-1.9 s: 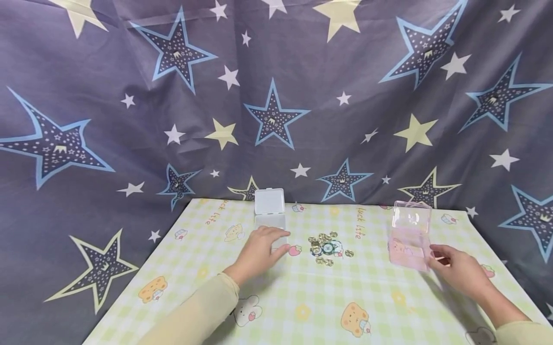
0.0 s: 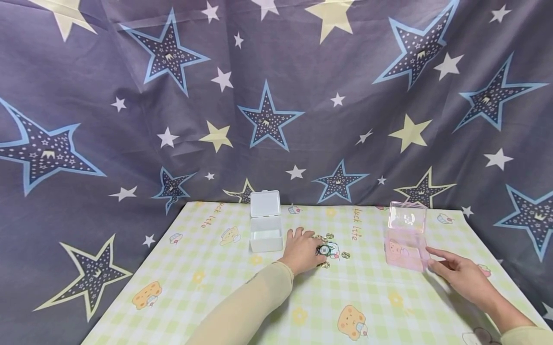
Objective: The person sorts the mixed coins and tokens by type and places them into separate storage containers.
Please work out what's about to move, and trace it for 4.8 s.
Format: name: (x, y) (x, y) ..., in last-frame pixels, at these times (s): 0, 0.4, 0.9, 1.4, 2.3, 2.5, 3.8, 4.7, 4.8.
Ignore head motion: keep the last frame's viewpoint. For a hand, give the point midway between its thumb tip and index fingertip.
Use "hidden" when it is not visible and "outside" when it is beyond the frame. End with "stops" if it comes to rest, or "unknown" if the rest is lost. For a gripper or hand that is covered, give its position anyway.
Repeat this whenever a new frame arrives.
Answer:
green poker chip: (325, 250) (325, 250) (325, 250) (325, 251) (327, 252) (328, 252) (330, 254) (341, 250) (344, 251)
left hand: (317, 249) (316, 249) (317, 248) (318, 249) (320, 249) (322, 247) (322, 249) (333, 245) (335, 245)

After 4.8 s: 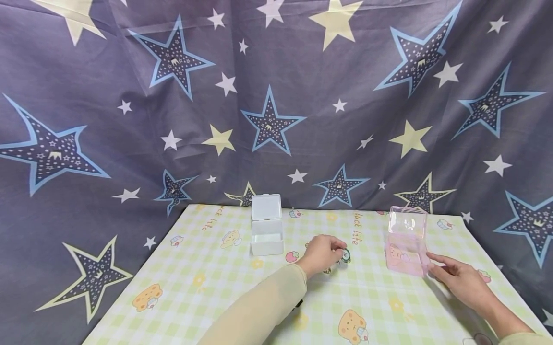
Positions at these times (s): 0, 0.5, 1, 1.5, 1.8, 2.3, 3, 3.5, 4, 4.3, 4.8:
green poker chip: (345, 255) (349, 256) (356, 257) (364, 258) (373, 257) (383, 251) (391, 251) (392, 251) (395, 251) (400, 251) (399, 254)
left hand: (336, 249) (341, 250) (348, 251) (354, 252) (363, 250) (373, 245) (381, 245) (384, 247) (388, 250) (389, 251) (374, 252)

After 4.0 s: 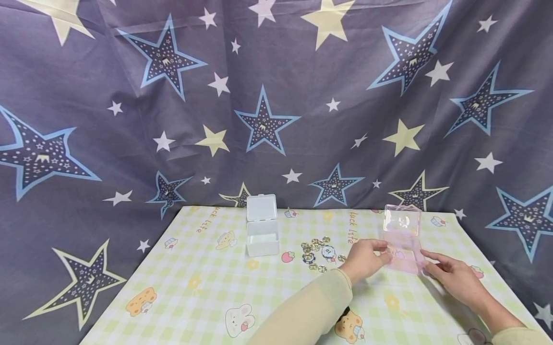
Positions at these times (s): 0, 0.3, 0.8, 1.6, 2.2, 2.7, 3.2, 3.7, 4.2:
left hand: (383, 248) (384, 249) (370, 250) (327, 245) (323, 247) stops

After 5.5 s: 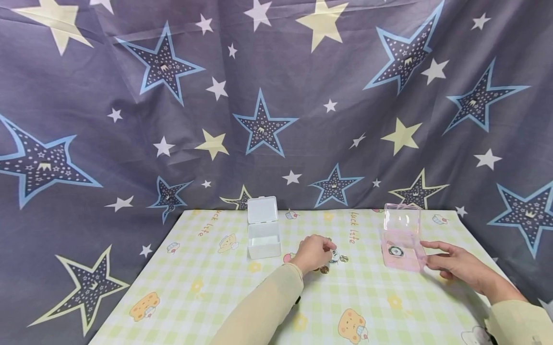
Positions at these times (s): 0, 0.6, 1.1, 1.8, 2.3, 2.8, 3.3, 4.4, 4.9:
white poker chip: (334, 254) (343, 252) (349, 252) (356, 252) (362, 249) (375, 245) (387, 247) (396, 261) (394, 262)
left hand: (326, 250) (335, 248) (340, 249) (347, 248) (354, 245) (364, 242) (378, 245) (382, 249) (333, 249)

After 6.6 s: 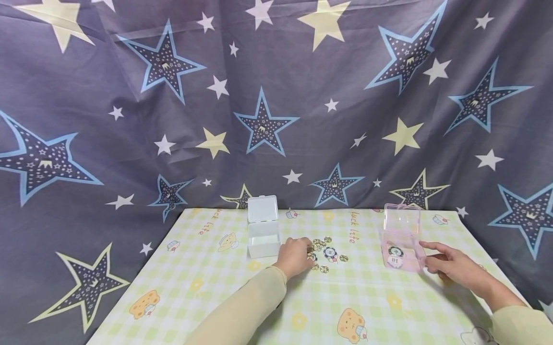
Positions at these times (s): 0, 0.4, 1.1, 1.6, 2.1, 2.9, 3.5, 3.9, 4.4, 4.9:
blue poker chip: (312, 257) (313, 257) (315, 257) (315, 258) (314, 255) (331, 251) (368, 243) (385, 243) (394, 245) (393, 245)
left hand: (306, 253) (307, 258) (309, 259) (308, 258) (307, 256) (323, 249) (359, 241) (375, 240) (383, 242) (384, 244)

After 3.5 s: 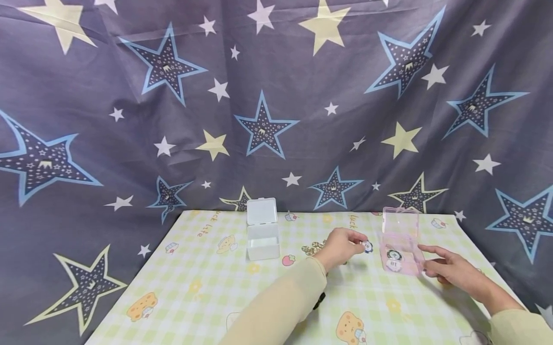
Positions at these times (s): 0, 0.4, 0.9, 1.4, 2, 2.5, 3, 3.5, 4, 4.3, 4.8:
blue poker chip: (367, 246) (384, 246) (393, 248) (391, 248) (392, 256) (396, 263) stops
left hand: (358, 244) (374, 243) (382, 245) (383, 247) (385, 251) (384, 252) (330, 245) (323, 253) stops

